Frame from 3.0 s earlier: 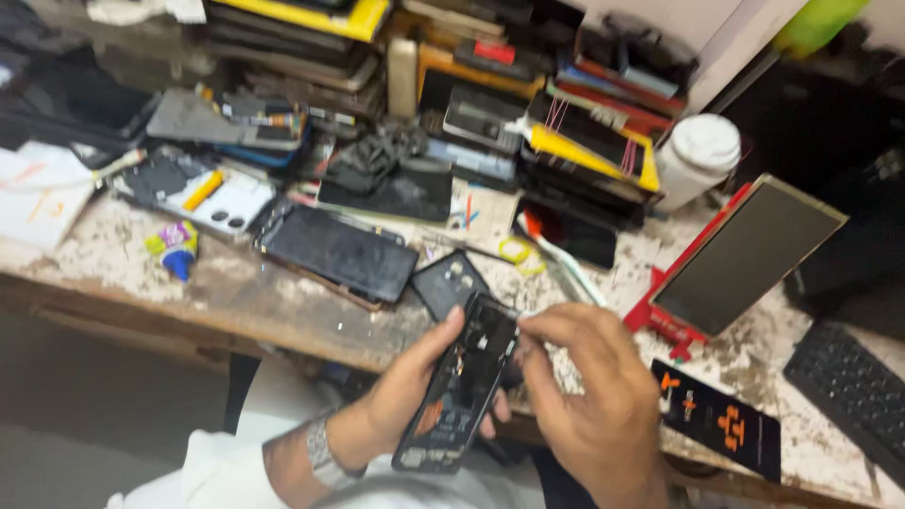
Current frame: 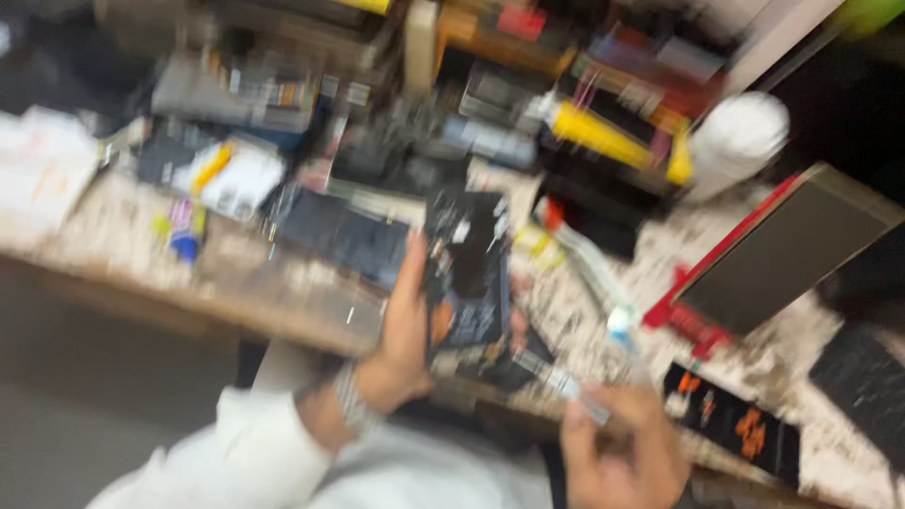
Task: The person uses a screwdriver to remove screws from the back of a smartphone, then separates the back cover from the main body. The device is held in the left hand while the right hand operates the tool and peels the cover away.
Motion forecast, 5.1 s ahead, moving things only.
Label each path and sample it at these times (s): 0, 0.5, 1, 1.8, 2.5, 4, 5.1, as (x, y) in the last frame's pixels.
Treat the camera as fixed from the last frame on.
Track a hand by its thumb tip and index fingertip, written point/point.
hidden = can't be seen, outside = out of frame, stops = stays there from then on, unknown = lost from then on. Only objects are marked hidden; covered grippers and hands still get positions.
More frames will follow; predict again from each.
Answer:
black smartphone with exposed internals: (468, 276) (463, 273) (458, 271) (465, 277) (460, 262) (459, 259) (491, 255)
small silver precision screwdriver: (566, 386) hidden hidden (603, 401) (552, 368) (538, 369) (554, 365)

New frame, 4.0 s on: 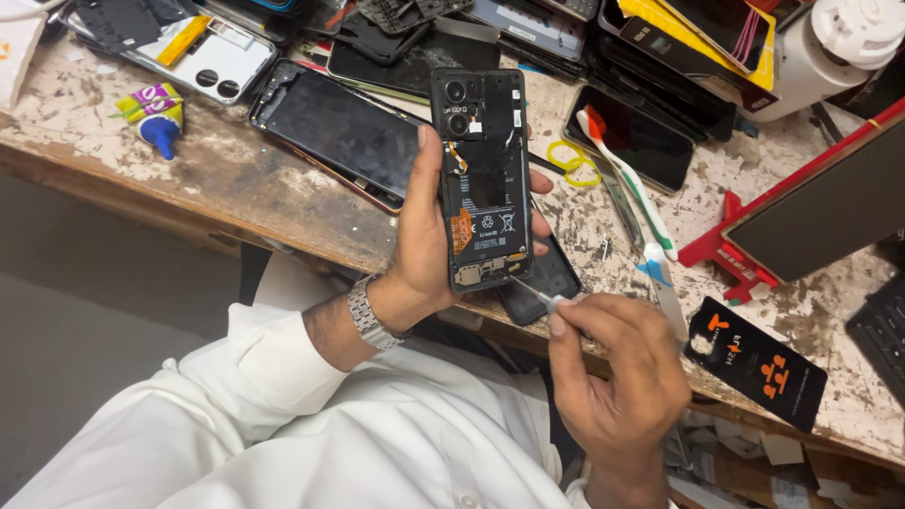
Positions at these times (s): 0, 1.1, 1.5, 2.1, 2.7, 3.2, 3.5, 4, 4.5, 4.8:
black smartphone with exposed internals: (482, 181) (519, 178) (533, 174) (550, 173) (551, 222) (538, 206) stops
small silver precision screwdriver: (560, 305) (577, 302) (589, 303) (599, 302) (602, 300) (598, 334) (591, 328) (583, 322) (567, 322) (566, 322)
left hand: (414, 128)/(525, 128) (466, 133)/(554, 158) (483, 127)/(568, 153) (505, 129)/(583, 157) (532, 172)/(589, 211) (490, 138)/(585, 182) (481, 136)/(584, 175) (485, 142)/(578, 178) (484, 140)/(578, 177) (495, 149)/(580, 174)
right hand: (559, 312)/(574, 306) (582, 300)/(595, 273) (585, 317)/(608, 290) (606, 311)/(620, 295) (604, 324)/(616, 305) (604, 348)/(624, 341) (597, 346)/(613, 335) (580, 335)/(602, 321) (568, 336)/(587, 321) (566, 339)/(583, 320)

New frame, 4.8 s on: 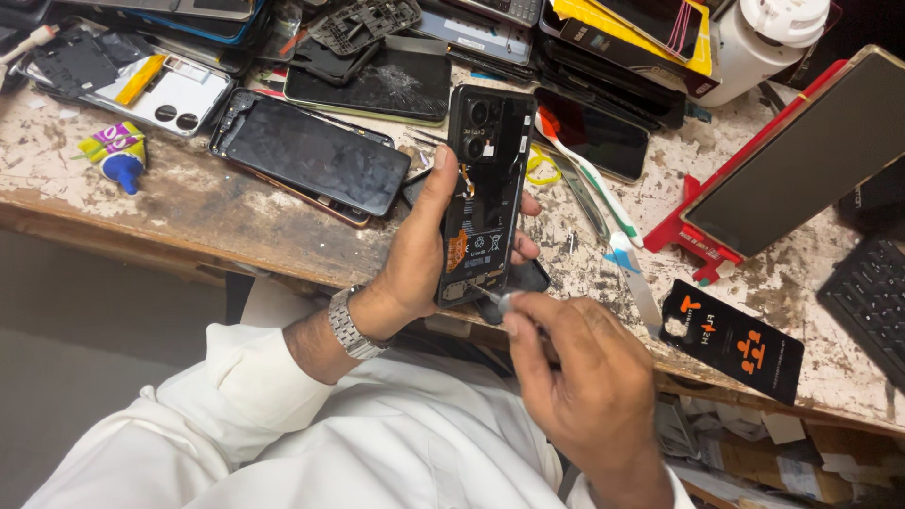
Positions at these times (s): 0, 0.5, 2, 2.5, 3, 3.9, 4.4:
small silver precision screwdriver: (512, 305) (524, 303) (531, 298) (551, 298) (543, 274) (573, 313) (570, 318)
left hand: (433, 150)/(520, 167) (437, 145)/(526, 166) (442, 139)/(527, 161) (438, 137)/(524, 163) (445, 148)/(531, 184) (416, 138)/(525, 164) (414, 139)/(525, 164)
right hand: (515, 322)/(526, 301) (519, 319)/(538, 286) (543, 318)/(554, 280) (555, 321)/(561, 303) (545, 300)/(546, 278) (570, 327)/(586, 314) (568, 331)/(584, 318)

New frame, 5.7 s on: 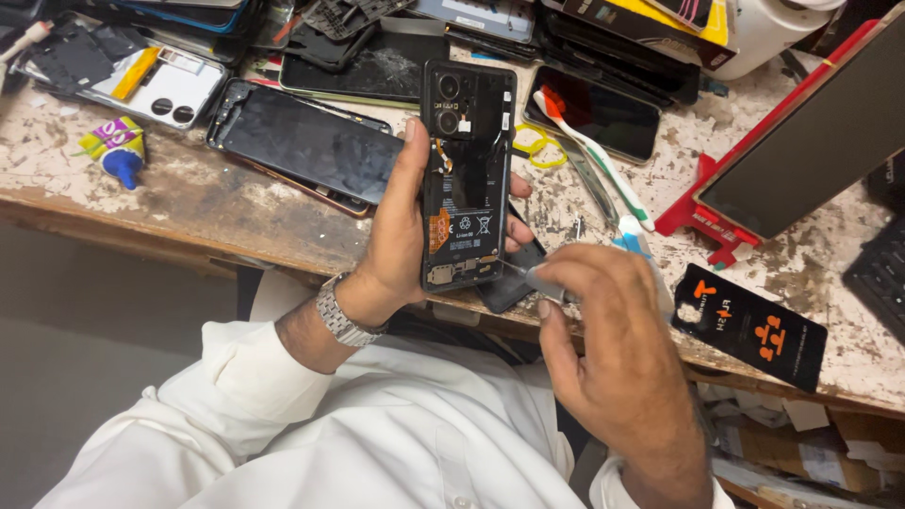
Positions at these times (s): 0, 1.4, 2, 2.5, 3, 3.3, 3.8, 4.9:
black smartphone with exposed internals: (468, 177) (479, 198) (472, 194) (474, 192) (477, 189) (480, 186) (482, 182) (477, 169)
small silver precision screwdriver: (543, 283) (553, 270) (536, 311) (533, 309) (528, 306) (528, 303) (541, 300) (541, 277)
left hand: (403, 126)/(509, 147) (428, 149)/(514, 174) (410, 136)/(513, 163) (414, 137)/(516, 168) (421, 138)/(516, 164) (423, 136)/(516, 164) (424, 133)/(516, 158) (420, 116)/(512, 137)
right hand: (543, 296)/(561, 265) (561, 288)/(563, 266) (542, 327)/(554, 308) (537, 327)/(551, 309) (530, 324)/(539, 305) (524, 330)/(534, 305) (534, 305)/(541, 283) (552, 297)/(557, 255)

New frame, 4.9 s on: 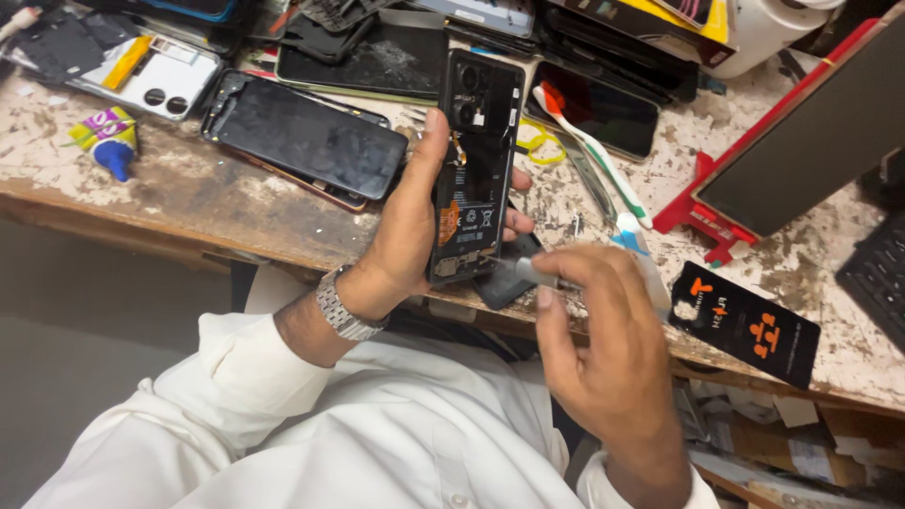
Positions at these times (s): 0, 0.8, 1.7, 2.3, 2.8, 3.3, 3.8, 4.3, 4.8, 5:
black smartphone with exposed internals: (475, 168) (464, 179) (445, 176) (450, 173) (450, 166) (449, 164) (445, 167) stops
small silver precision screwdriver: (536, 273) (557, 269) (535, 304) (531, 293) (540, 289) (538, 291) (557, 287) (530, 300) stops
left hand: (422, 116)/(510, 137) (412, 125)/(506, 161) (375, 119)/(486, 140) (382, 121)/(492, 143) (383, 111)/(495, 135) (382, 109)/(491, 133) (383, 114)/(485, 137) stops
right hand: (546, 292)/(552, 252) (558, 281)/(563, 259) (538, 319)/(551, 301) (517, 309)/(537, 266) (529, 304)/(552, 262) (529, 300)/(552, 256) (556, 294)/(571, 281) (527, 310)/(541, 295) (527, 310)/(542, 294) (537, 309)/(552, 296)

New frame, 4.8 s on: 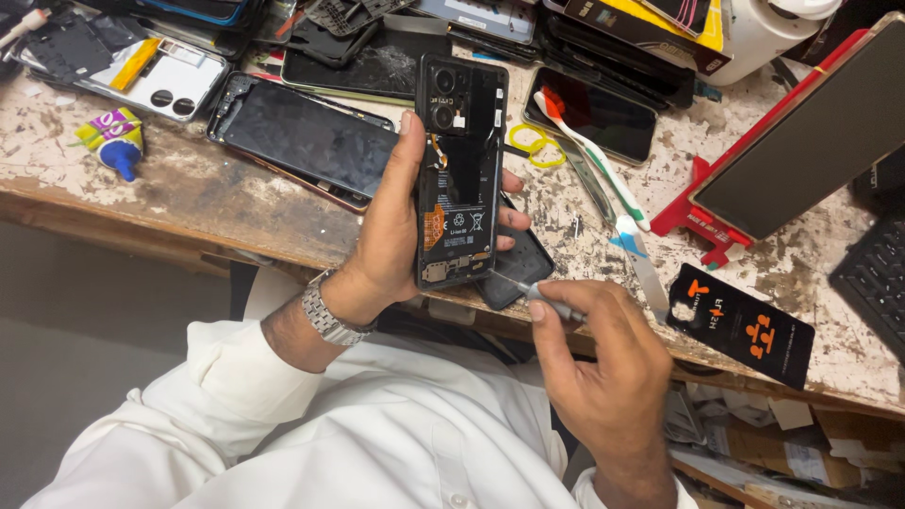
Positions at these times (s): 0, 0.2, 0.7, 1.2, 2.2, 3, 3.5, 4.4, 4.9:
black smartphone with exposed internals: (461, 171) (459, 171) (478, 195) (471, 174) (480, 163) (498, 161) (488, 157) (472, 180) (494, 208)
small silver precision screwdriver: (543, 296) (547, 295) (563, 289) (521, 311) (495, 307) (527, 291) (553, 286) (574, 269) hidden
left hand: (400, 120)/(498, 141) (399, 119)/(497, 142) (437, 142)/(511, 169) (406, 115)/(519, 146) (426, 120)/(511, 137) (452, 111)/(531, 135) (436, 108)/(519, 131) (428, 132)/(506, 163) (468, 159)/(522, 195)
right hand: (539, 304)/(553, 289) (548, 303)/(563, 291) (564, 300)/(578, 288) (522, 325)/(539, 309) (488, 328)/(502, 290) (522, 304)/(536, 274) (562, 304)/(566, 288) (576, 284)/(578, 264) (560, 274)/(564, 259)

